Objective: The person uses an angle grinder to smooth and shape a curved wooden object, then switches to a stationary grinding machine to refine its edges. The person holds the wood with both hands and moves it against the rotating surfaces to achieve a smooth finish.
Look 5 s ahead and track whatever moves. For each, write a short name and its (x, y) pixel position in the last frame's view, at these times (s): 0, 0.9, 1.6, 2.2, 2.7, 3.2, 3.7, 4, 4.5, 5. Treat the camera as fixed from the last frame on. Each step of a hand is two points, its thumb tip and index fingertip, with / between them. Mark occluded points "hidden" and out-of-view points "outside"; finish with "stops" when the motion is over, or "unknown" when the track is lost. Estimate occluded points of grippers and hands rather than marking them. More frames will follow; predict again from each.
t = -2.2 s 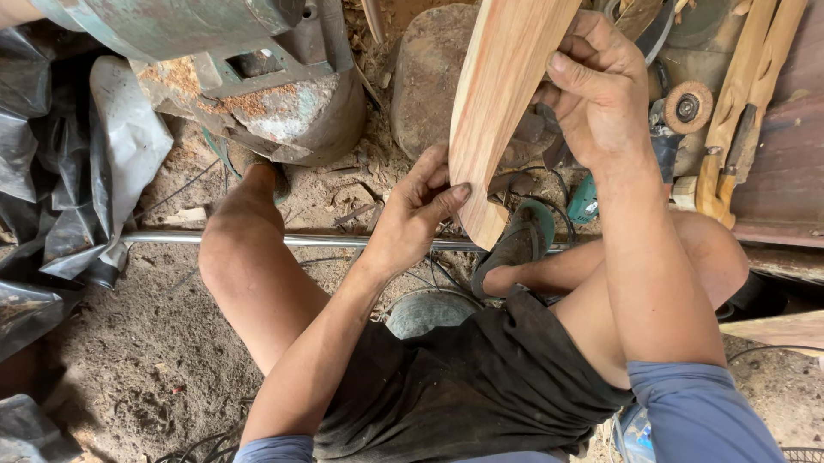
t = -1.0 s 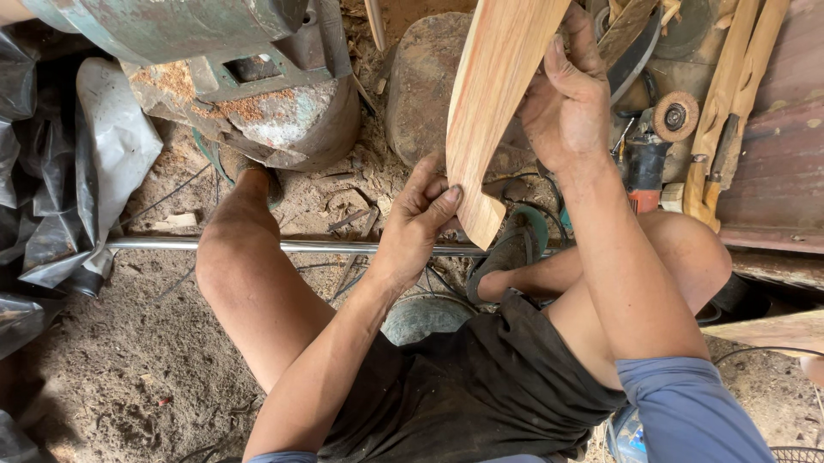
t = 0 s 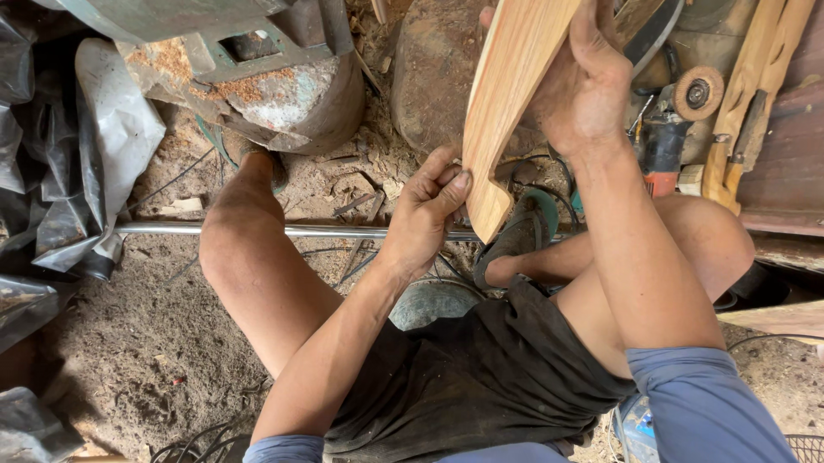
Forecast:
curved light wooden sheath piece: (523, 49) (496, 20) outside outside outside outside outside outside stops
left hand: (466, 174)/(478, 147) (487, 177)/(482, 147) (434, 54)/(432, 46) (433, 43)/(428, 36) (431, 36)/(425, 24) (426, 29)/(423, 22) (427, 26)/(427, 23) (427, 23)/(426, 22) (426, 24)/(424, 25) (425, 33)/(425, 31)
right hand: (596, 10)/outside outside outside outside outside outside outside outside outside outside

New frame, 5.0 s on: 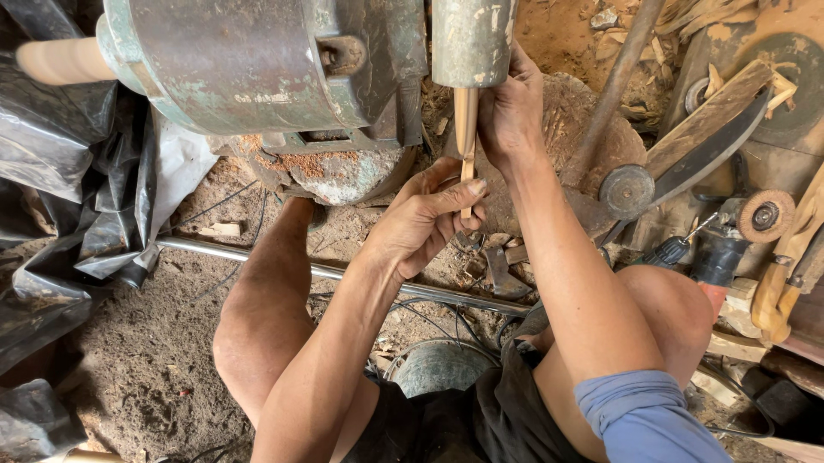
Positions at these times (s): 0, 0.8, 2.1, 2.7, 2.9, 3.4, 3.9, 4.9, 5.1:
curved light wooden sheath piece: (472, 108) (470, 111) (479, 115) (477, 104) (474, 106) (474, 114) (473, 128) (471, 163) (471, 166)
left hand: (477, 183)/(477, 163) (469, 210)/(470, 190) (474, 272)/(472, 238) (480, 192)/(478, 186) (475, 194)/(475, 186) (470, 228)/(475, 212) (464, 266)/(468, 241) (462, 315)/(465, 278) (461, 321)/(460, 277)
right hand: (479, 65)/(481, 39) (481, 84)/(470, 64) (492, 122)/(481, 82) (490, 48)/(485, 11) (481, 50)/(477, 18) (479, 85)/(476, 56) (475, 123)/(477, 88) (475, 167)/(474, 134) (476, 170)/(472, 142)

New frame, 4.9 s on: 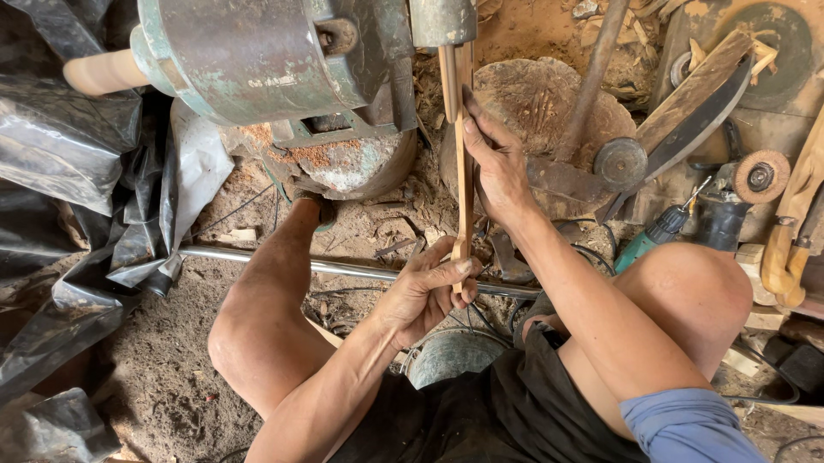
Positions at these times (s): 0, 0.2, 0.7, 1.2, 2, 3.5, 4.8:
curved light wooden sheath piece: (462, 123) (462, 126) (461, 132) (502, 117) (476, 82) (460, 75) (462, 77)
left hand: (463, 263)/(465, 238) (463, 268)/(462, 238) (463, 279)/(467, 251) (488, 298)/(459, 250) (490, 209)/(487, 183) (474, 135)/(467, 122) (466, 183)/(468, 171)
right hand: (466, 127)/(463, 99) (467, 131)/(462, 107) (465, 143)/(461, 115) (533, 117)/(494, 103) (493, 54)/(486, 15) (465, 10)/outside (466, 62)/(454, 47)

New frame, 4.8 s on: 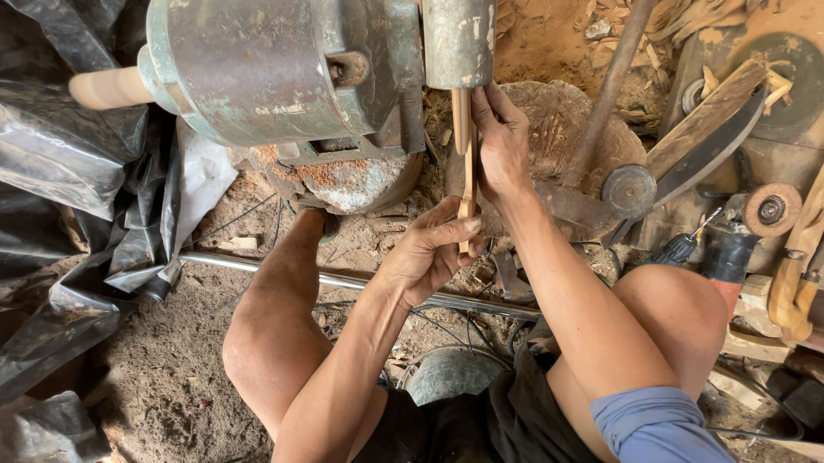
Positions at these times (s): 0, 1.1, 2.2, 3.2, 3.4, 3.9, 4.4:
curved light wooden sheath piece: (471, 111) (468, 129) (488, 136) (472, 145) (473, 153) (470, 164) (475, 186)
left hand: (472, 220)/(474, 203) (469, 276)/(473, 249) (508, 226)/(493, 197) (492, 226)/(475, 188) (494, 239)/(476, 199) (491, 254)/(475, 214) (493, 271)/(485, 235)
right hand: (476, 95)/(464, 77) (472, 153)/(467, 129) (504, 127)/(497, 89) (478, 118)/(476, 84) (476, 126)/(475, 95) (477, 143)/(473, 112) (482, 164)/(481, 126)

